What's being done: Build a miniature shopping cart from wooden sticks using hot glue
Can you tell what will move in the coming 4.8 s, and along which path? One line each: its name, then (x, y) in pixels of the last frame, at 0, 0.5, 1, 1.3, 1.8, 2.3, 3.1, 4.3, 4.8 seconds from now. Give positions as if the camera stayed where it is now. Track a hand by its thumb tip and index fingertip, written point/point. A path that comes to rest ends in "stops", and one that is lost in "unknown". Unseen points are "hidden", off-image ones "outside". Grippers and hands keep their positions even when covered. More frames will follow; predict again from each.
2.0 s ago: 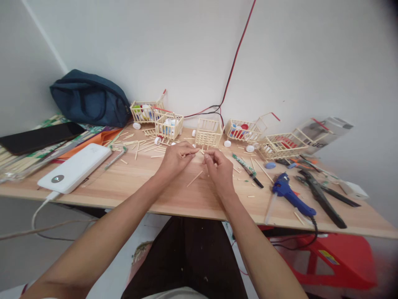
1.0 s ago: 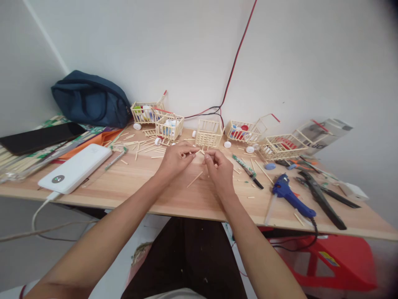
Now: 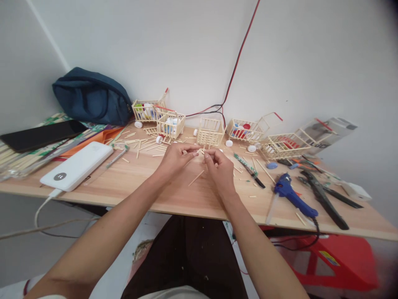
L-shaped wooden stick piece: (198, 152) (198, 153) (196, 153) (194, 156) (194, 156) (193, 156) (190, 158) stops

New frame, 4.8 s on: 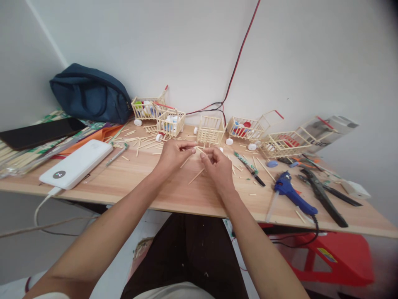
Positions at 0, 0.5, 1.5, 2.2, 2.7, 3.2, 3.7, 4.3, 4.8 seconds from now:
short wooden stick: hidden hidden hidden (213, 171) (204, 169) (190, 168) (189, 168) (190, 167) (194, 164)
left hand: (196, 150)/(198, 144) (196, 150)/(198, 145) (194, 144)/(191, 139) (193, 145)/(190, 140) (194, 146)/(192, 141) (194, 146)/(192, 141) (193, 145)/(191, 140) (197, 149)/(194, 142) (198, 154)/(196, 147)
right hand: (203, 154)/(202, 153) (203, 155)/(202, 152) (208, 168)/(202, 165) (219, 172)/(214, 169) (209, 171)/(207, 173) (193, 168)/(190, 170) (192, 169)/(187, 169) (192, 167)/(188, 169) (196, 164)/(191, 166)

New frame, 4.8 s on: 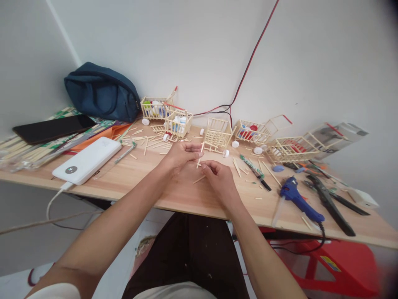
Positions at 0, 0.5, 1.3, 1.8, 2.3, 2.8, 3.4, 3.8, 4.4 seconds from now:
blue hot glue gun: (295, 196) (295, 196) (295, 196) (296, 191) (306, 193) (241, 180) (271, 164) (265, 158) (240, 186)
L-shaped wooden stick piece: (200, 155) (204, 154) (206, 154) (207, 154) (207, 152) (206, 151) (210, 155) (216, 156) (208, 154)
short wooden stick: (201, 165) (211, 169) (221, 181) stops
left hand: (206, 155)/(204, 148) (209, 156)/(205, 155) (211, 156)/(206, 155) (212, 157)/(207, 156) (210, 155)/(207, 154) (210, 154)/(207, 153) (214, 160)/(209, 158) (216, 165)/(212, 163) (213, 157)/(209, 157)
right hand: (203, 166)/(198, 167) (215, 170)/(210, 171) (303, 198)/(303, 193) (299, 203)/(300, 190) (292, 204)/(278, 201) (233, 189)/(224, 190) (250, 170)/(244, 171) (251, 163)/(244, 166) (232, 193)/(224, 201)

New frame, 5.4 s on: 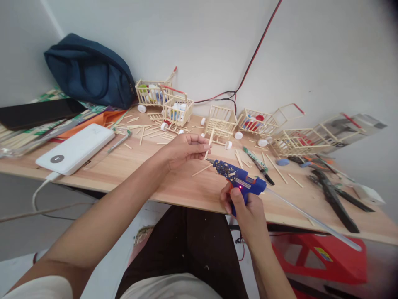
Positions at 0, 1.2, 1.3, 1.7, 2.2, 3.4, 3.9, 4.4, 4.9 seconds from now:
blue hot glue gun: (241, 181) (241, 180) (241, 180) (241, 181) (241, 181) (241, 180) (242, 181) (241, 181) (250, 183)
right hand: (231, 188)/(226, 203) (231, 187)/(227, 204) (231, 187)/(227, 204) (231, 187)/(230, 207) (231, 188)/(232, 208) (230, 188)/(232, 209) (230, 189)/(232, 207) (230, 188)/(231, 205) (249, 196)/(231, 193)

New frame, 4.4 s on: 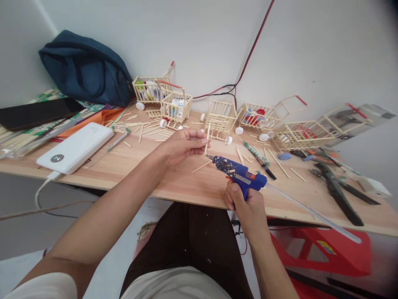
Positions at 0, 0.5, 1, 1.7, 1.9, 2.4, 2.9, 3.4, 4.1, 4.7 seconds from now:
blue hot glue gun: (241, 176) (250, 178) (226, 182) (247, 171) (252, 170) (245, 169) (259, 165) (230, 182) (303, 179) (311, 185)
right hand: (230, 183)/(231, 200) (249, 190)/(231, 189) (229, 193)/(224, 181) (241, 184)/(238, 173) (250, 182)/(233, 181) (248, 178)/(231, 183) (262, 177)/(241, 179) (242, 191)/(231, 173) (308, 189)/(306, 173) (314, 193)/(312, 182)

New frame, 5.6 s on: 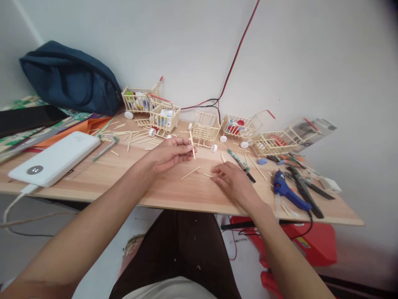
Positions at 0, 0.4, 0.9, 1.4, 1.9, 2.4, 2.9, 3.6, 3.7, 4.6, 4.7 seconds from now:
L-shaped wooden stick piece: (192, 145) (192, 145) (192, 144) (193, 146) (192, 146) (195, 152) stops
short wooden stick: (209, 175) (210, 165) (205, 159) (202, 158) (204, 158) (212, 155) (204, 160) (201, 160) stops
left hand: (195, 148)/(194, 147) (195, 148)/(193, 148) (196, 147)/(194, 149) (197, 148)/(194, 149) (197, 149)/(192, 150) (199, 156)/(194, 155) (198, 152)/(195, 155) stops
right hand: (214, 177)/(212, 174) (211, 166)/(211, 168) (210, 153)/(209, 159) (209, 158)/(207, 158) (209, 156)/(207, 159) (219, 151)/(215, 157) (210, 156)/(208, 160) stops

